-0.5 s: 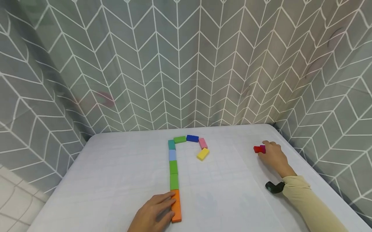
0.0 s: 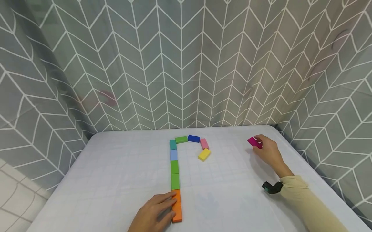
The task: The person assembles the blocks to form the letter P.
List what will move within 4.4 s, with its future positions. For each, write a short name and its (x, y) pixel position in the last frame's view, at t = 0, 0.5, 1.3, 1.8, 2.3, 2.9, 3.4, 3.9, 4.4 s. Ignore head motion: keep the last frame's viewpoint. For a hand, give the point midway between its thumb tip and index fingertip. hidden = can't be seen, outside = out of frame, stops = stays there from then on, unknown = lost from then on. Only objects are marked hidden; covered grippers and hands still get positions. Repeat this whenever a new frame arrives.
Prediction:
magenta block: (255, 143) (217, 147) (194, 162) stops
small red block: (259, 151) (259, 151) (259, 151) (259, 151) (259, 151) (259, 151) (258, 151) (229, 154) (193, 158)
right hand: (255, 143) (216, 148) (193, 163) (193, 162) (193, 162) (205, 155) (255, 151) unknown

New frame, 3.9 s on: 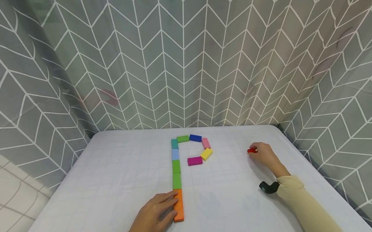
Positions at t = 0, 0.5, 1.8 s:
small red block: (231, 154) (195, 157) (184, 161)

